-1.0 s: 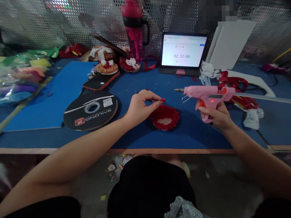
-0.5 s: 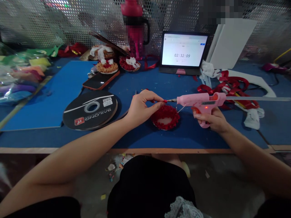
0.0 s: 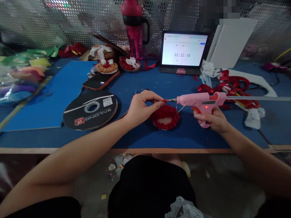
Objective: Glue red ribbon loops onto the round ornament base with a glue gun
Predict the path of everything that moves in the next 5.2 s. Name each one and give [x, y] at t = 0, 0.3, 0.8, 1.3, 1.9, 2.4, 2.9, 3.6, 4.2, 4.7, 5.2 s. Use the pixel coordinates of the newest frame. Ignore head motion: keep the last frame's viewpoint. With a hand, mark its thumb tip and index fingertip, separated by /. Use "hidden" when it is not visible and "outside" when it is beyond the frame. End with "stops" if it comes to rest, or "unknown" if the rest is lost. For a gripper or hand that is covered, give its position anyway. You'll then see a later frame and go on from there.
pink hot glue gun: [204, 103] [204, 103] [207, 96] [206, 102] [203, 102] [205, 95] stops
small red ribbon loop: [165, 101] [165, 101] [163, 97] [164, 99] [165, 100] [163, 102] [166, 105] [167, 106] [168, 105] [166, 106] [166, 110]
left hand: [163, 103]/[164, 103] [164, 103]/[165, 103] [165, 100]/[162, 100] [163, 101]/[163, 102] [164, 103]/[163, 104] [158, 103]/[162, 104] [160, 106]/[163, 109] [164, 107]/[163, 108] [165, 103]/[165, 102] [163, 107]/[164, 109] [162, 110]/[165, 112]
right hand: [193, 115]/[195, 115] [193, 115]/[195, 115] [196, 106]/[196, 108] [195, 112]/[197, 115] [192, 113]/[194, 114] [197, 102]/[205, 109] [204, 110]/[208, 115] [171, 104]/[169, 106] [170, 104]/[170, 106] [167, 107]/[168, 108] [168, 111]/[169, 112]

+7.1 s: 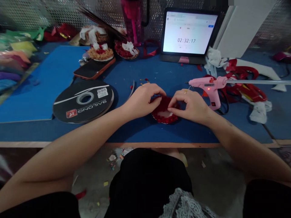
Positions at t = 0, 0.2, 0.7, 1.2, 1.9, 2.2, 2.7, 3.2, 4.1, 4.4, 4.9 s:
small red ribbon loop: [131, 87] [131, 87] [131, 87] [131, 87] [131, 87] [131, 87] [131, 87] [131, 87] [130, 64] [165, 93] [169, 97]
left hand: [159, 98]/[165, 98] [159, 100]/[165, 99] [159, 100]/[165, 100] [159, 100]/[165, 101] [160, 101]/[166, 101] [160, 101]/[165, 101] [160, 99]/[165, 99] [136, 67]/[134, 64] [133, 69]/[135, 67] [165, 94]/[163, 93] [167, 98]/[168, 96]
right hand: [169, 108]/[171, 109] [169, 109]/[171, 109] [170, 108]/[170, 110] [170, 109]/[170, 109] [169, 107]/[169, 109] [169, 108]/[169, 109] [169, 108]/[169, 109] [168, 108]/[168, 109] [176, 95]/[175, 97] [173, 97]/[173, 97] [172, 99]/[173, 101]

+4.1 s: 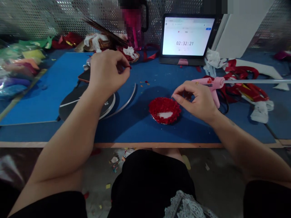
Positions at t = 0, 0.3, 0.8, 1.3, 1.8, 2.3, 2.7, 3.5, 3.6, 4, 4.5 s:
small red ribbon loop: [130, 68] [163, 94] [167, 98] [169, 98] [160, 90] [162, 94] stops
left hand: [133, 73]/[135, 70] [163, 95]/[162, 94] [165, 99]/[166, 97] [163, 101]/[166, 101] [157, 90]/[160, 91] [161, 96]/[162, 96] stops
right hand: [174, 96]/[174, 98] [171, 98]/[172, 98] [170, 100]/[171, 102] [169, 98]/[171, 103] [168, 109]/[167, 109] stops

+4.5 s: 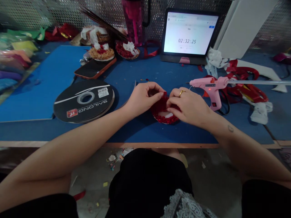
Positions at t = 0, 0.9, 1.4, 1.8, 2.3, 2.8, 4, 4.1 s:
pink hot glue gun: [211, 86] [211, 86] [212, 87] [212, 86] [210, 92] stops

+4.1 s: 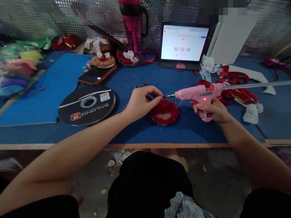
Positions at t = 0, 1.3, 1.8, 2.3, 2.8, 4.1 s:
pink hot glue gun: [202, 96] [202, 90] stops
small red ribbon loop: [164, 97] hidden [167, 106] [167, 107] [168, 106] [168, 111]
left hand: [161, 97]/[162, 98] [162, 109]/[160, 116] [163, 112]/[161, 120] [166, 112]/[163, 114] [166, 106]/[164, 105] [161, 102]/[163, 102]
right hand: [194, 105]/[195, 109] [205, 101]/[218, 105] [169, 107]/[167, 107] [170, 107]/[169, 108] [171, 105]/[171, 107] [170, 111]/[172, 111]

